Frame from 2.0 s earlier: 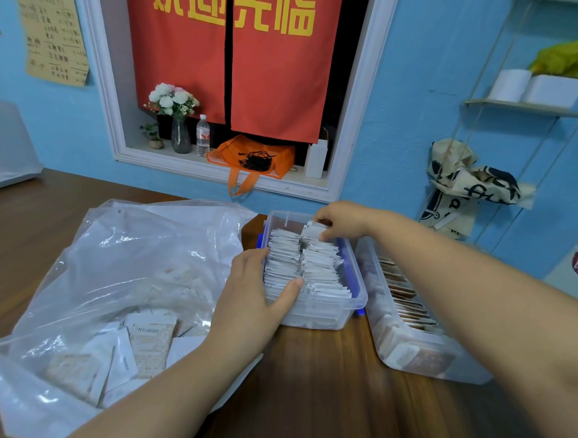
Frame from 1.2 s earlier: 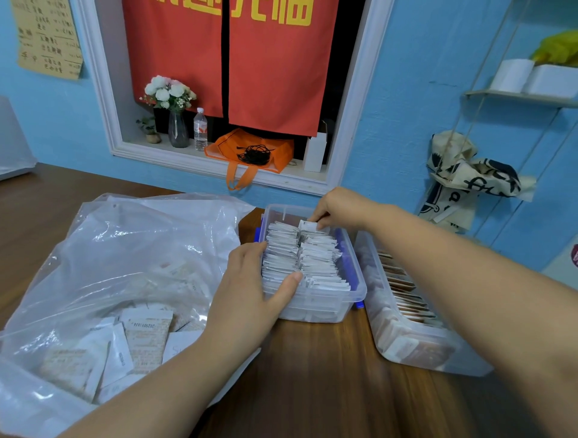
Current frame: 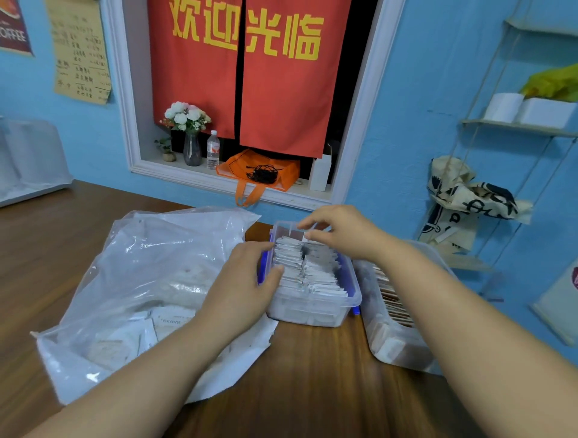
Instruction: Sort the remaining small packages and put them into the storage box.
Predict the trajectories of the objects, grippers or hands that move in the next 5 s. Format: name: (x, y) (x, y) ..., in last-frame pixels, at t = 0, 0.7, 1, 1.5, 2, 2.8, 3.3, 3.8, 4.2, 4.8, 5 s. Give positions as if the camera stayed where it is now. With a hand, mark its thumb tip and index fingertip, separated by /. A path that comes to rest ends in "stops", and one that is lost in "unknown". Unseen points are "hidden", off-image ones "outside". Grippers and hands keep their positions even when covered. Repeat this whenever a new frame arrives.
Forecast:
bunch of white sachets: hidden hidden hidden (216, 342) (179, 325) (114, 285) (119, 286) (124, 287) (123, 289) (129, 293) (183, 315)
small white sachet: hidden hidden hidden hidden hidden hidden hidden hidden hidden (212, 321) (225, 331)
left hand: (282, 260)/(281, 240) (161, 359)/(172, 302) (158, 365)/(169, 310) (139, 346)/(145, 350) (151, 291)/(158, 295) (106, 282)/(102, 264) (108, 283)/(102, 265) (115, 285)/(108, 265) (112, 284)/(105, 264) (117, 283)/(131, 271) (159, 301)/(180, 296)
right hand: (304, 233)/(294, 227) (190, 365)/(190, 321) (201, 356)/(197, 314) (215, 336)/(211, 328) (195, 318)/(198, 311) (179, 351)/(196, 360) (142, 341)/(156, 290) (146, 327)/(161, 326) (142, 328)/(150, 325) (197, 285)/(198, 284) (208, 297)/(211, 295)

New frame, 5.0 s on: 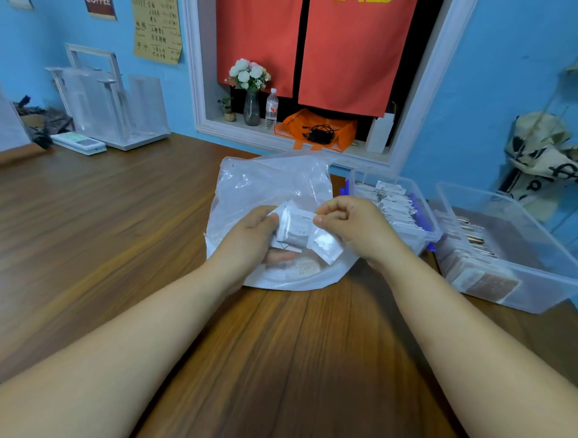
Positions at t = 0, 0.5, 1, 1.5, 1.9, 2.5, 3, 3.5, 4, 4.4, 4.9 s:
bunch of white sachets: (294, 228) (366, 229) (375, 221) (344, 196) (339, 195) (337, 196) (337, 196) (332, 200) stops
small white sachet: (325, 245) (391, 250) (397, 245) (384, 169) (369, 182) (366, 186) hidden hidden hidden hidden hidden
small white sachet: hidden hidden hidden (360, 197) (356, 194) (355, 194) (358, 194) (368, 190) (370, 189) (373, 194) (368, 200)
left hand: (278, 215)/(292, 213) (373, 230)/(367, 216) (379, 219)/(374, 200) (345, 199)/(338, 182) (340, 197)/(332, 181) (338, 198)/(331, 183) (345, 199)/(339, 183) (341, 199)/(333, 183) stops
right hand: (312, 218)/(314, 216) (381, 219)/(389, 219) (396, 231)/(394, 217) (394, 167)/(391, 163) (376, 178)/(372, 177) (369, 181)/(362, 172) (360, 198)/(357, 192) (369, 186)/(364, 183) (372, 181)/(366, 178) (376, 192)/(369, 186) (367, 198)/(367, 197)

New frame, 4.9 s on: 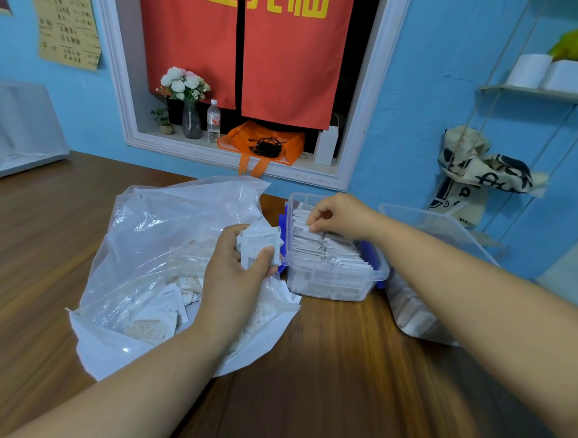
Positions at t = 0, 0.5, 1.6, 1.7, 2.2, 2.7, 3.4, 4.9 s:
bunch of white sachets: (260, 244) (262, 241) (286, 240) (288, 241) (287, 245) (269, 243) (272, 245) (273, 248)
small white sachet: hidden hidden (294, 234) (294, 237) (299, 241) (322, 212) (311, 219) (311, 225)
left hand: (272, 241)/(261, 225) (273, 242)/(265, 223) (284, 244)/(290, 224) (286, 246)/(292, 225) (291, 247)/(287, 218) (267, 235)/(265, 216) (272, 239)/(271, 221) (273, 239)/(273, 223)
right hand: (307, 229)/(308, 227) (300, 206)/(300, 211) (295, 229)/(296, 216) (294, 236)/(286, 218) (298, 240)/(307, 233) (320, 206)/(327, 207) (307, 222)/(320, 209) (308, 218)/(314, 224)

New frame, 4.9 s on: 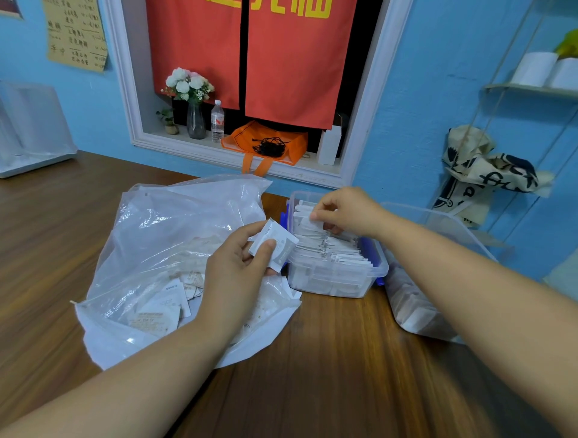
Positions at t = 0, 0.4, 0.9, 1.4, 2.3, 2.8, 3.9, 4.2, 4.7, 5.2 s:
bunch of white sachets: (274, 244) (274, 244) (275, 243) (278, 238) (343, 223) (349, 220) (346, 222) (351, 222) (350, 223) (346, 231)
left hand: (274, 236)/(273, 219) (273, 237)/(273, 220) (271, 236)/(269, 232) (271, 232)/(274, 226) (295, 263)/(294, 231) stops
right hand: (309, 216)/(315, 222) (306, 232)/(308, 227) (304, 226)/(300, 225) (305, 206)/(302, 210) (350, 217)/(344, 211) (356, 214)/(345, 210) (355, 214)/(339, 211) (358, 218)/(342, 213) (354, 217)/(341, 213) (343, 230)/(338, 225)

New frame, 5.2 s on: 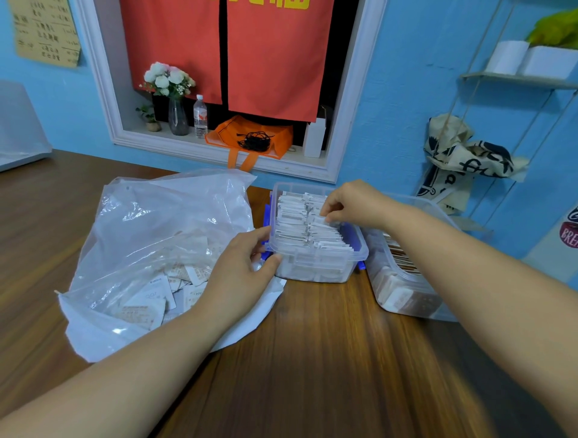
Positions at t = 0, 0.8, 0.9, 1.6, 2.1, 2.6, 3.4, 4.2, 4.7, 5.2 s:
translucent white plastic bag: (166, 259) (166, 259) (166, 259) (172, 265) (171, 251) (146, 265) stops
stack of brown-and-white sachets: hidden hidden hidden hidden (200, 294) (184, 309) (207, 271) (202, 293) (134, 248) (180, 273)
left hand: (277, 251)/(278, 219) (276, 241)/(273, 208) (249, 226)/(253, 204) (115, 246)/(127, 221) (96, 210)/(125, 221) (104, 229)/(93, 203) (133, 282)/(138, 289) (197, 301)/(194, 268) (121, 243)/(111, 229) (143, 260)/(168, 232)
right hand: (325, 219)/(321, 213) (305, 205)/(296, 201) (275, 214)/(265, 206) (197, 225)/(217, 206) (223, 184)/(218, 176) (174, 311)/(167, 286) (216, 264)/(214, 274) (199, 278)/(205, 276) (170, 332)/(210, 301) (189, 280)/(188, 270)

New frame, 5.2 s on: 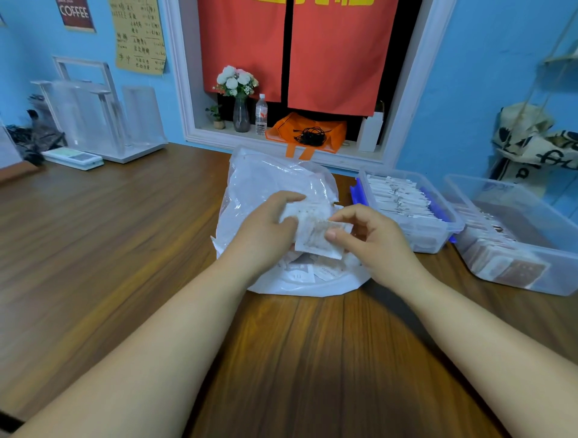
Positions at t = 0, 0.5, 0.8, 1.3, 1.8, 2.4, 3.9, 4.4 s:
stack of brown-and-white sachets: (314, 228) (296, 220) (299, 225) (296, 224) (284, 205) (449, 259) (478, 308) (502, 293)
left hand: (292, 215)/(311, 193) (291, 215)/(294, 190) (293, 218)/(297, 194) (290, 217)/(292, 193) (280, 198)/(279, 175) (458, 259)/(457, 231) (487, 315)/(483, 283) (520, 301)/(514, 269)
right hand: (324, 233)/(328, 223) (327, 263)/(326, 247) (328, 276)/(309, 243) (326, 277)/(305, 259) (339, 196)/(348, 189) (450, 262)/(465, 254) (491, 312)/(479, 274) (501, 300)/(488, 262)

